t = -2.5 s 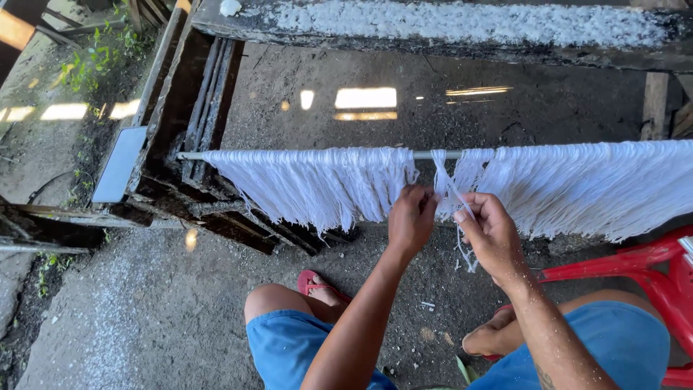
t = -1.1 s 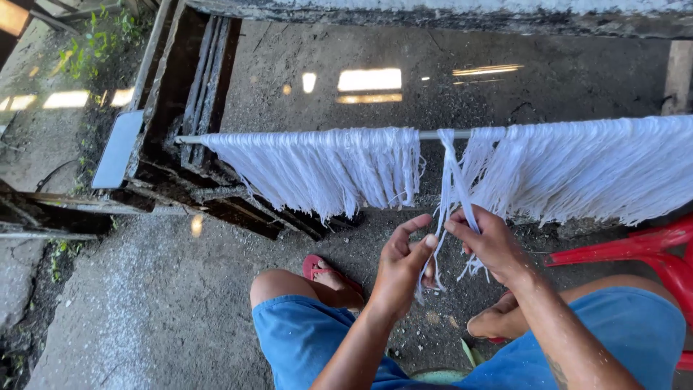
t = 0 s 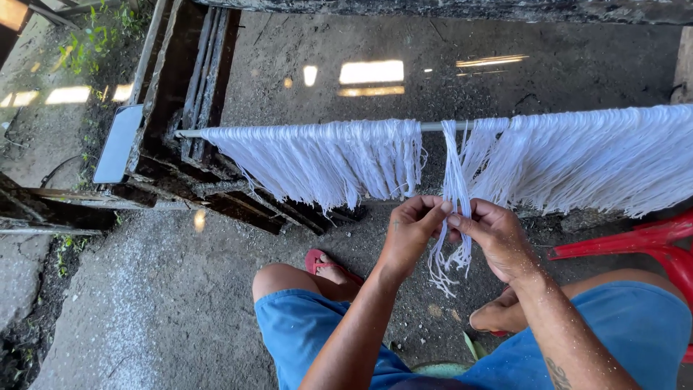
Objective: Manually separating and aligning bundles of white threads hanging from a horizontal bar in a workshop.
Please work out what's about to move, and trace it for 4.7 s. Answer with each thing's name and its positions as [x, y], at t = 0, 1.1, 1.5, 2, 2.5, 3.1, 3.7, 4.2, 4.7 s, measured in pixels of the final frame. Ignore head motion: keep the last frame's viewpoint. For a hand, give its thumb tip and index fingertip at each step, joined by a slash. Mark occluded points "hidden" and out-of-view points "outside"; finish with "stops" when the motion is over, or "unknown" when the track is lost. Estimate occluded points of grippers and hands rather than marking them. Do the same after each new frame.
bundle of white threads: [454, 197] [455, 196] [471, 193] [457, 197] [458, 198] [460, 203] [472, 198] [484, 164] [449, 157]
left hand: [449, 204]/[448, 208] [436, 222]/[434, 220] [419, 211]/[425, 216] [446, 219]/[446, 224] [447, 241]/[445, 245] [450, 257]/[445, 259] [462, 273]/[458, 274] [472, 361]/[468, 335] [446, 308]/[442, 292]
right hand: [448, 216]/[452, 223] [455, 204]/[446, 206] [470, 200]/[468, 204] [446, 212]/[443, 216] [448, 228]/[444, 233] [448, 246]/[446, 240] [476, 228]/[459, 228] [447, 230]/[445, 211] [442, 148]/[441, 143]

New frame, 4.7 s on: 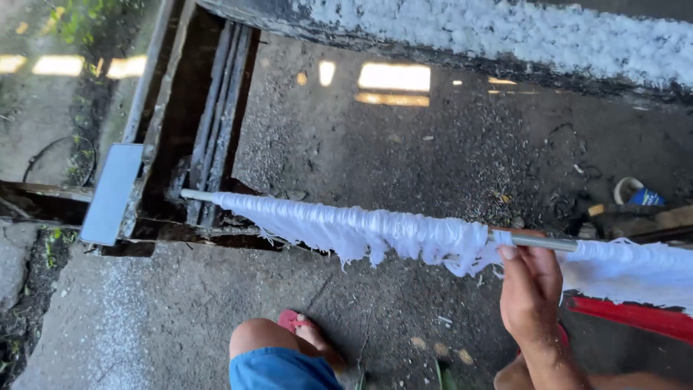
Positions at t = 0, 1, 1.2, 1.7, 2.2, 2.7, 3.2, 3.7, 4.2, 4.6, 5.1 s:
bundle of white threads: [498, 245] [486, 258] [484, 255] [498, 267] [482, 259] [487, 267] [491, 276] [484, 272] [495, 261] [484, 251] [512, 258]
left hand: outside/[471, 389] [439, 233]/[443, 221] [451, 251]/[458, 234] [473, 252]/[472, 255] [456, 243]/[456, 243] [466, 250]/[465, 276] [461, 251]/[461, 268] [483, 320]/[467, 340] [467, 294]/[435, 280] [470, 311]/[451, 280] [435, 319]/[408, 296]
right hand: [500, 251]/[499, 243] [487, 263]/[469, 256] [483, 263]/[468, 251] [508, 258]/[503, 240] [512, 250]/[511, 243] [525, 255]/[514, 254] [525, 250]/[509, 252] [481, 237]/[484, 268] [472, 297]/[472, 309] [469, 259]/[474, 254] [489, 285]/[479, 303]

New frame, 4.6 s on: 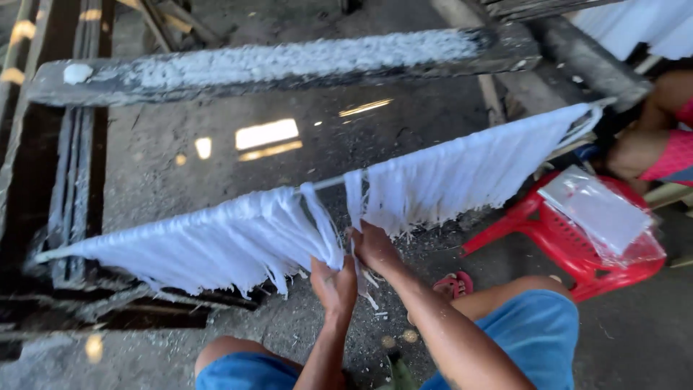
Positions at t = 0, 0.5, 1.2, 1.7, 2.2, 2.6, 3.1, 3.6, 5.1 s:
bundle of white threads: [355, 217] [380, 219] [379, 240] [378, 239] [373, 232] [364, 239] [378, 245] [370, 240] [361, 249]
left hand: [350, 255]/[330, 240] [330, 278]/[303, 271] [370, 251]/[372, 254] [347, 254]/[351, 255] [339, 253]/[349, 254] [350, 261]/[367, 277] [361, 249]/[365, 251] [388, 258]/[384, 264] [382, 273]/[382, 276]
right hand: [346, 226]/[352, 225] [369, 241]/[371, 260] [378, 241]/[377, 244] [383, 250]/[380, 254] [382, 247]/[385, 252] [369, 224]/[375, 234] [383, 287]/[382, 308] [390, 254]/[386, 254] [388, 284]/[392, 284]

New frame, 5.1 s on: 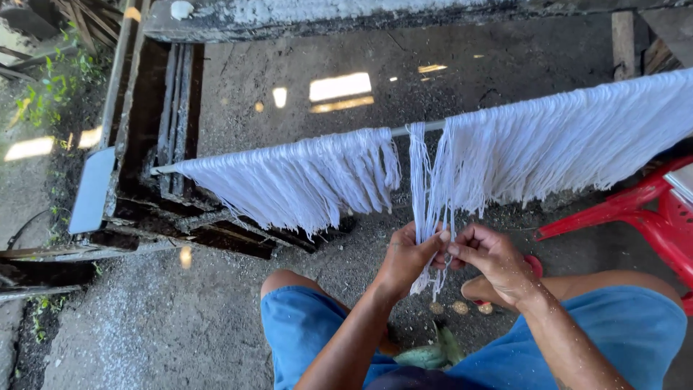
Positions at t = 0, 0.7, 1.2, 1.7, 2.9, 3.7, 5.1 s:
bundle of white threads: [428, 206] [433, 204] [439, 190] [426, 188] [417, 201] stops
left hand: [448, 233]/[446, 237] [454, 229]/[449, 239] [452, 200]/[450, 212] [452, 198]/[446, 207] [427, 224]/[426, 226] [447, 224]/[439, 229] [420, 225]/[417, 233]
right hand: [451, 247]/[455, 247] [454, 222]/[447, 219] [449, 214]/[453, 216] [448, 195]/[448, 199] [445, 210]/[444, 217] [439, 215]/[436, 221] [424, 214]/[428, 221]

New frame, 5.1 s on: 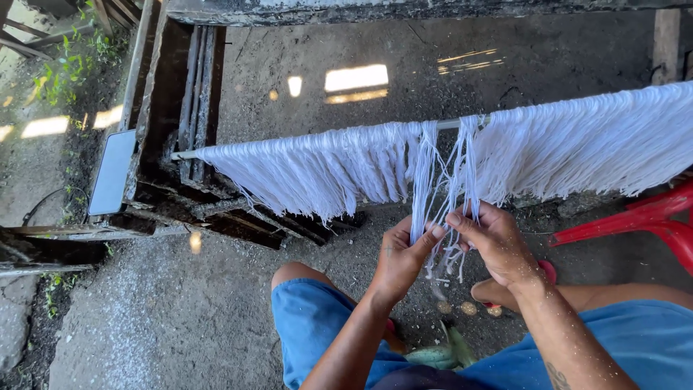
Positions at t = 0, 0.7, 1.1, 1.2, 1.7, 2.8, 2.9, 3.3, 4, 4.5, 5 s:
bundle of white threads: [442, 198] [445, 197] [442, 203] [442, 200] [436, 195] [438, 198] [440, 200] [452, 199] [459, 203] [466, 201] [457, 201]
left hand: [445, 225]/[440, 233] [436, 231]/[437, 235] [435, 241]/[433, 252] [433, 242]/[434, 250] [437, 250]/[430, 261] [436, 245]/[427, 250] [439, 243]/[429, 246] [388, 226]/[391, 229] [443, 232]/[442, 234] [421, 233]/[423, 234] [426, 229]/[426, 232]
right hand: [449, 214]/[451, 221] [458, 220]/[458, 224] [460, 214]/[448, 207] [447, 223]/[440, 228] [435, 213]/[432, 220] [432, 223]/[426, 223] [420, 223]/[419, 227] [445, 223]/[439, 230] [447, 241]/[449, 241] [454, 218]/[450, 210] [438, 223]/[439, 223]

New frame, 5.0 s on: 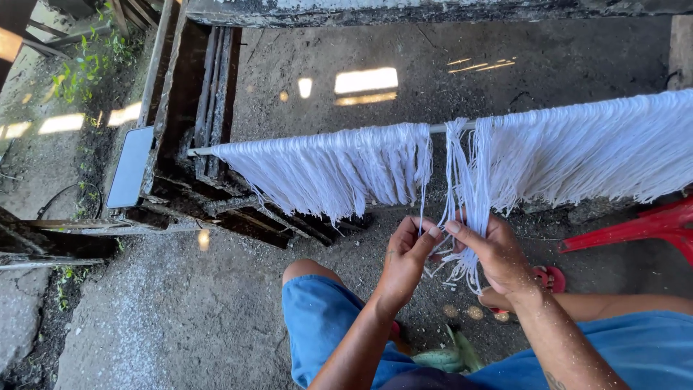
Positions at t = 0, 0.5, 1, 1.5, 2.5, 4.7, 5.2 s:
bundle of white threads: [468, 202] [481, 199] [493, 206] [509, 162] [456, 197] hidden hidden
dark wooden beam with white crust: [446, 10] [446, 10] [446, 10] [446, 10] [446, 10] outside outside
left hand: [436, 229]/[437, 232] [428, 207]/[435, 212] [456, 282]/[452, 293] [414, 145]/[412, 123] [435, 200]/[411, 202] unknown
right hand: [449, 224]/[450, 224] [475, 212]/[477, 212] [492, 229]/[484, 241] [445, 150]/[439, 128] [451, 221]/[441, 225] outside outside

